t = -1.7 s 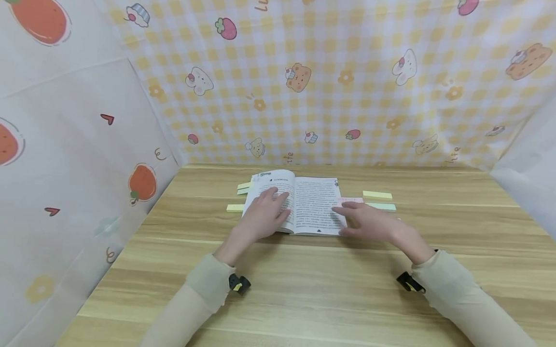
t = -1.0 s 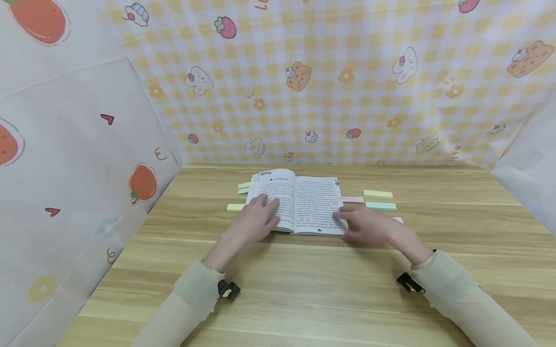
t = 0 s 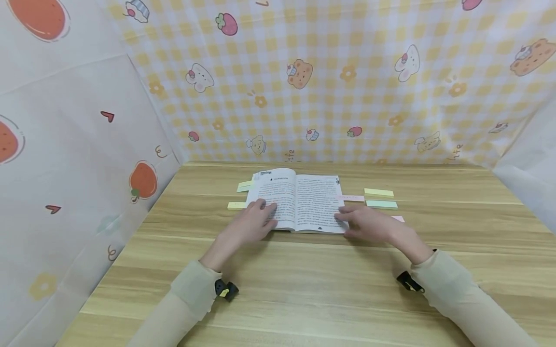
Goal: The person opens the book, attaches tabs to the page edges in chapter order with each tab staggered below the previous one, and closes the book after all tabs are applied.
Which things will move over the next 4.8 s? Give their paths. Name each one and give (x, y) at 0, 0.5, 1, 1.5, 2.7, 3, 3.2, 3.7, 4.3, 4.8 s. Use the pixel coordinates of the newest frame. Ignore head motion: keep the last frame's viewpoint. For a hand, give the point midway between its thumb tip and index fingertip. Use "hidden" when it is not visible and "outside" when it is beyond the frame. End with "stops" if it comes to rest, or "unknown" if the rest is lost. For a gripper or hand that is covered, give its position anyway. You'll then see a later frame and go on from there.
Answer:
left hand: (274, 213) (274, 214) (274, 215) (275, 215) (291, 217) (294, 218) (295, 218) (295, 217) (293, 216) (292, 212)
right hand: (337, 227) (335, 227) (332, 228) (327, 228) (315, 229) (313, 229) (311, 229) (310, 228) (320, 206) (324, 190)

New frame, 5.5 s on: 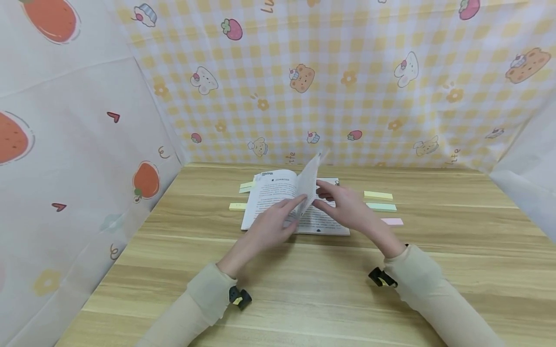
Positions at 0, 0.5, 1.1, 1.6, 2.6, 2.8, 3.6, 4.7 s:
left hand: (299, 209) (297, 198) (290, 189) (285, 191) (271, 192) (269, 191) (259, 199) (256, 210)
right hand: (309, 193) (300, 194) (288, 195) (283, 201) (284, 207) (282, 209) (277, 219) (278, 226)

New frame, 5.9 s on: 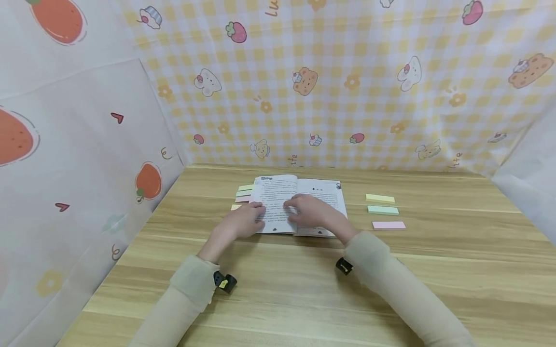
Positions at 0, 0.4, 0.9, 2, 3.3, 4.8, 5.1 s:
right hand: (283, 213) (283, 201) (284, 191) (289, 197) (286, 196) (288, 213) (290, 219)

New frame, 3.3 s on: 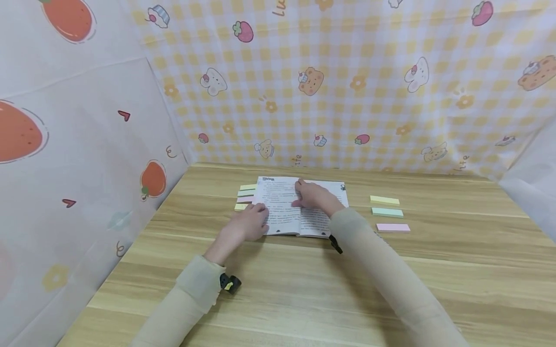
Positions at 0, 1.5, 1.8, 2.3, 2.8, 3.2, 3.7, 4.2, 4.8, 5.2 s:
right hand: (290, 197) (292, 213) (294, 219) (297, 224) (298, 230) (295, 233) (295, 234) (298, 234) (297, 224) (303, 221)

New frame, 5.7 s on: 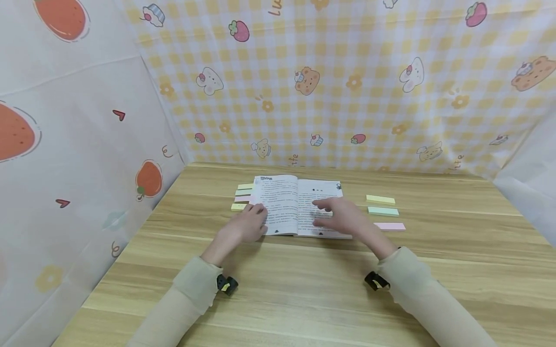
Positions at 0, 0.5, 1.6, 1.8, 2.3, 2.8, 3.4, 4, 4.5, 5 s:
right hand: (310, 214) (321, 214) (337, 226) stops

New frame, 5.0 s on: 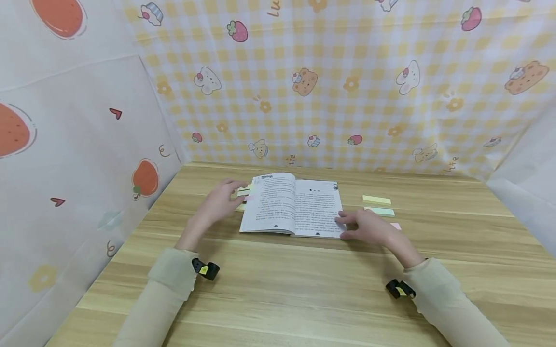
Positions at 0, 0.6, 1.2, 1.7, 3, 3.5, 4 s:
yellow sticky tab pad: (241, 207) (241, 207) (241, 207) (238, 206) (236, 204) (232, 200) (230, 194)
left hand: (242, 192) (233, 195) (230, 198) (231, 206) (226, 207) (221, 203) (217, 198)

